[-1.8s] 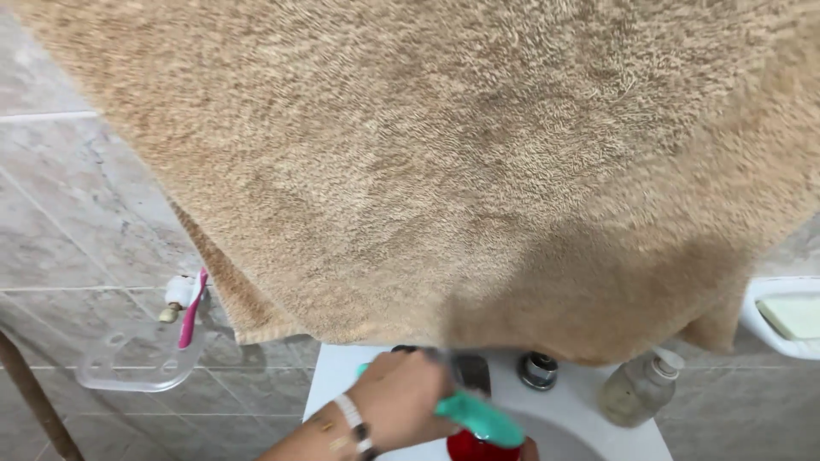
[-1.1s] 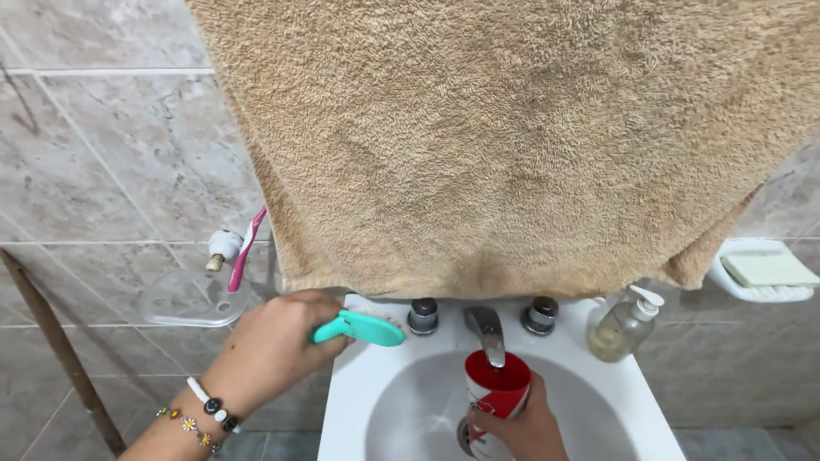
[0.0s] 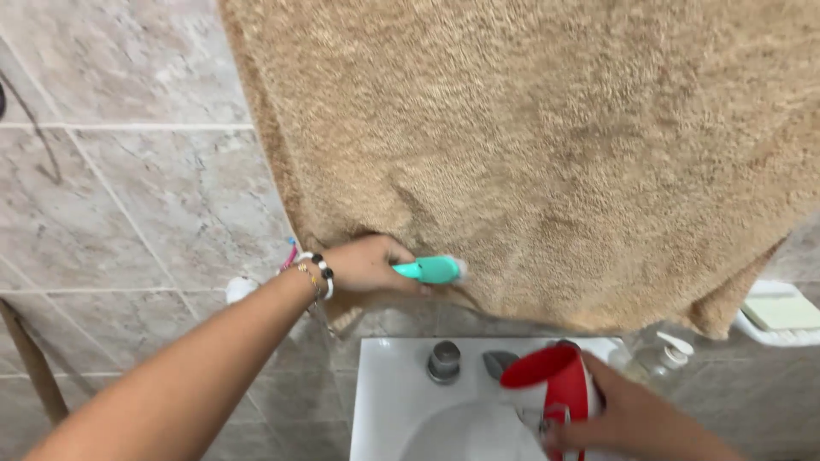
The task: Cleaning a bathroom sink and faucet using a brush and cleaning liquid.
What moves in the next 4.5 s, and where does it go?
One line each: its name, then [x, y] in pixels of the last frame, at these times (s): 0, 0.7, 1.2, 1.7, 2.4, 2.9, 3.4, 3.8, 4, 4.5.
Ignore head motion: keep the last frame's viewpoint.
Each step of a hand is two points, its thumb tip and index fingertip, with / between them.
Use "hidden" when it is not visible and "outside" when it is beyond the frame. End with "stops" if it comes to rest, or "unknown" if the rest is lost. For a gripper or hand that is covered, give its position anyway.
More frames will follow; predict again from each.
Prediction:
teal scrub brush: [427, 270] [427, 253] [426, 264] [435, 257] [458, 317] [453, 341] [438, 322] [417, 320] [411, 321] [458, 322]
red and white plastic cup: [553, 400] [549, 325] [597, 330] [542, 436] [521, 444] [560, 432] [597, 420] [628, 384] [649, 361] [723, 339]
beige towel: [515, 160] [518, 118] [517, 131] [537, 133] [511, 157] [524, 133] [527, 105] [542, 100] [541, 100] [514, 84]
left hand: [429, 293]/[398, 289] [434, 281]/[403, 283] [431, 290]/[401, 293] [435, 283]/[399, 283] [449, 334]/[417, 327] [440, 342]/[430, 307] [418, 306]/[414, 284] [385, 311]/[377, 299] [377, 310]/[372, 303] [428, 314]/[415, 316]
right hand: [548, 438]/[542, 375] [523, 351]/[517, 286] [569, 364]/[558, 277] [585, 419]/[581, 382] outside/[537, 421] unknown

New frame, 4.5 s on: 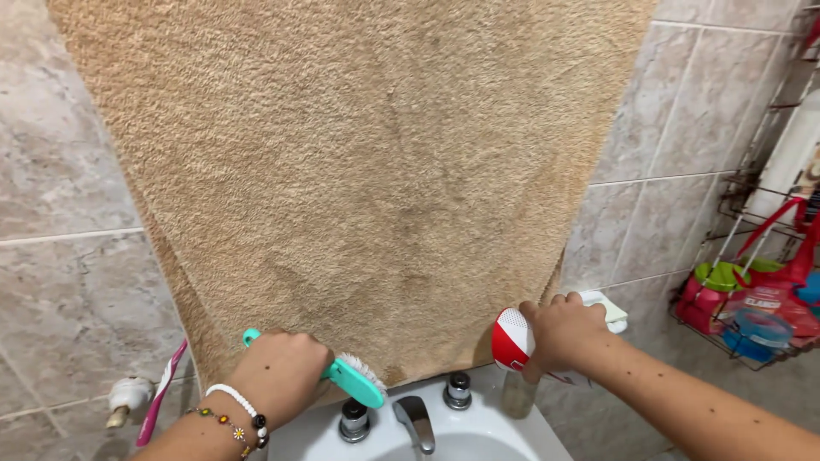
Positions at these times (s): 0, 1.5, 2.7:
teal scrub brush: [346, 376] [410, 399] [370, 392]
red and white plastic cup: [536, 343] outside [485, 451]
beige towel: [365, 179] [367, 256] [363, 218]
left hand: [318, 375]/[307, 380] [369, 395]/[377, 400] [337, 379]/[347, 371]
right hand: [526, 386]/[526, 314] outside outside/[492, 432]

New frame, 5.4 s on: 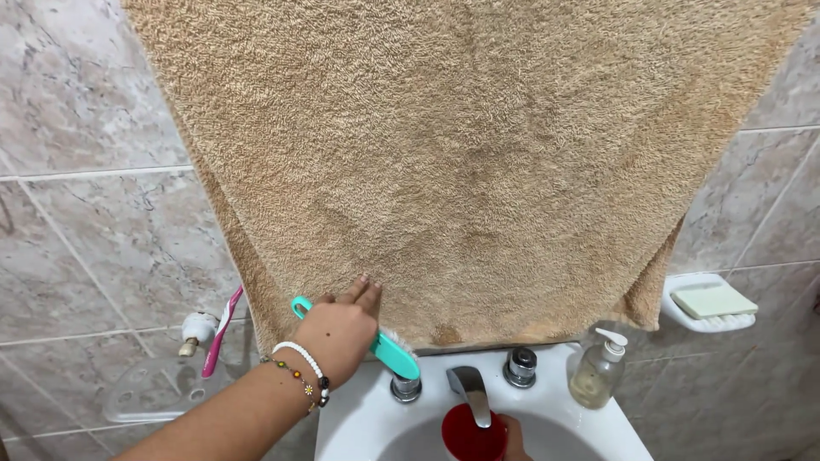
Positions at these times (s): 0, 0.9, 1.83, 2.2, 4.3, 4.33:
teal scrub brush: [389, 352] [389, 354] [385, 329] [387, 323] [369, 351] [369, 352]
red and white plastic cup: [474, 434] outside [601, 367] [617, 335] [472, 442] [474, 441]
beige towel: [459, 166] [443, 177] [433, 148] [432, 135] [452, 175] [452, 175]
left hand: [350, 328]/[379, 291] [358, 325]/[379, 296] [351, 317]/[360, 320] [359, 312]/[359, 311] [336, 331]/[355, 299] [337, 329]/[354, 297]
right hand: [472, 437]/[498, 414] outside/[530, 444] [565, 374]/[576, 324] [580, 354]/[575, 272] [501, 427]/[497, 420] [494, 430]/[497, 419]

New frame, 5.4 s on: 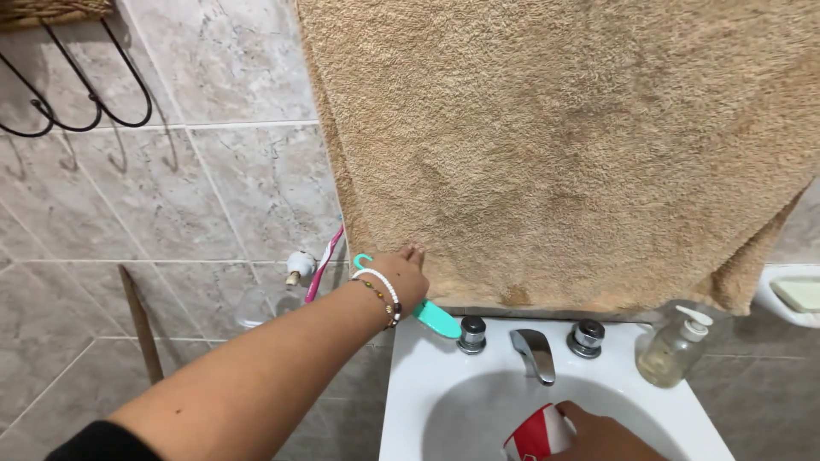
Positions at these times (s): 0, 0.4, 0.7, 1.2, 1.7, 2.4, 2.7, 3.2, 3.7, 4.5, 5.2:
teal scrub brush: [432, 316] [422, 314] [420, 317] [416, 316] [421, 323] [455, 367] [435, 369] [428, 372] [420, 392] [428, 390] [439, 404]
red and white plastic cup: [538, 438] [633, 425] [800, 431] outside [803, 404] [500, 427] [461, 421] [452, 414] [438, 434] [441, 421] [455, 436]
beige towel: [557, 151] [551, 147] [516, 134] [500, 136] [512, 150] [526, 250] stops
left hand: [410, 287]/[421, 274] [398, 278]/[414, 257] [396, 284]/[409, 280] [386, 281]/[411, 267] [388, 290]/[415, 273] [465, 400]/[480, 362] [431, 397]/[442, 387] [422, 400]/[427, 399] [411, 419]/[410, 418] [412, 418]/[415, 415] [425, 434]/[432, 425]
right hand: outside/[545, 408] [634, 458]/[635, 395] [765, 438]/[783, 360] outside/[765, 343] [793, 452]/[742, 342] [518, 421]/[507, 400] [521, 427]/[501, 417] [532, 438]/[524, 427] outside [540, 426]/[522, 435] [541, 421]/[536, 442]

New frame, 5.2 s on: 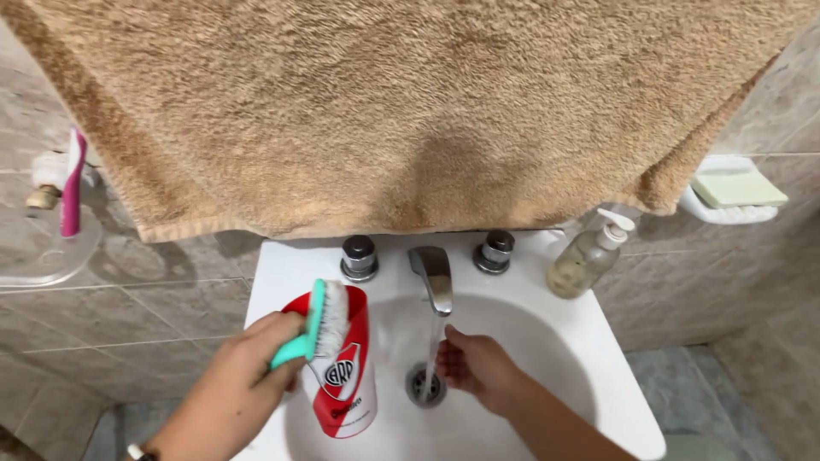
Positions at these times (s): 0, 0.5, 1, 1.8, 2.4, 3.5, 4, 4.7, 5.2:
teal scrub brush: [318, 330] [307, 343] [338, 352] [282, 371] [247, 328] [88, 287] [89, 306] [107, 256] [84, 259]
red and white plastic cup: [338, 365] [326, 372] [364, 387] [313, 398] [308, 353] [162, 323] [163, 331] [186, 298] [181, 301]
left hand: [299, 368]/[307, 357] [281, 385]/[299, 359] [318, 386]/[338, 353] [261, 411]/[275, 374] [242, 369]/[264, 333] [84, 336]/[115, 304] [70, 360]/[105, 319] [96, 315]/[132, 273] [84, 318]/[107, 311]
right hand: [446, 328]/[440, 350] [456, 410]/[473, 418] [473, 404]/[451, 409] [432, 439]/[437, 456] [497, 404]/[506, 423] unknown

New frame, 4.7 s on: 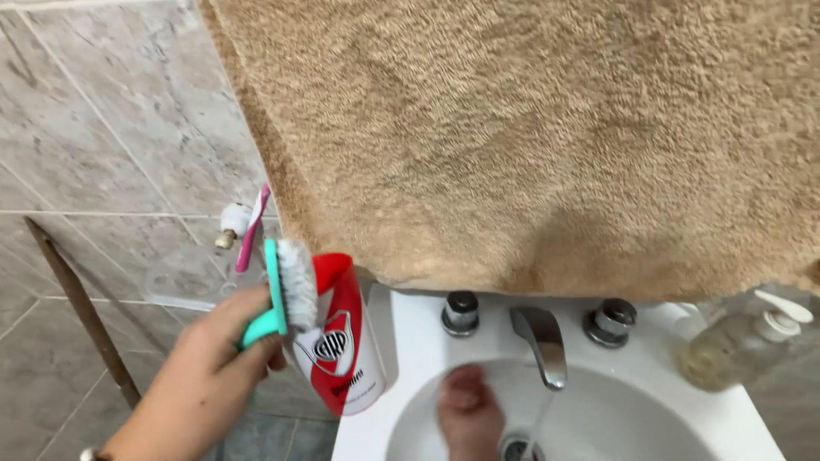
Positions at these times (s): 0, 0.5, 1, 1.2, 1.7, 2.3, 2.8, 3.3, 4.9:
teal scrub brush: [284, 297] [273, 299] [338, 325] [324, 346] [309, 456] outside outside outside hidden
red and white plastic cup: [333, 338] [331, 341] [389, 362] [383, 382] [362, 457] [539, 436] [540, 430] [539, 432] hidden
left hand: [272, 344]/[299, 313] [267, 346]/[282, 343] [332, 365]/[353, 350] [327, 381]/[339, 378] outside/[327, 451] outside outside outside unknown
right hand: [477, 385]/[481, 373] [478, 395]/[480, 372] outside [603, 397]/[606, 362] [604, 360]/[622, 338] [611, 364]/[618, 339] [615, 390]/[618, 364] [639, 427]/[639, 399] outside/[614, 403]

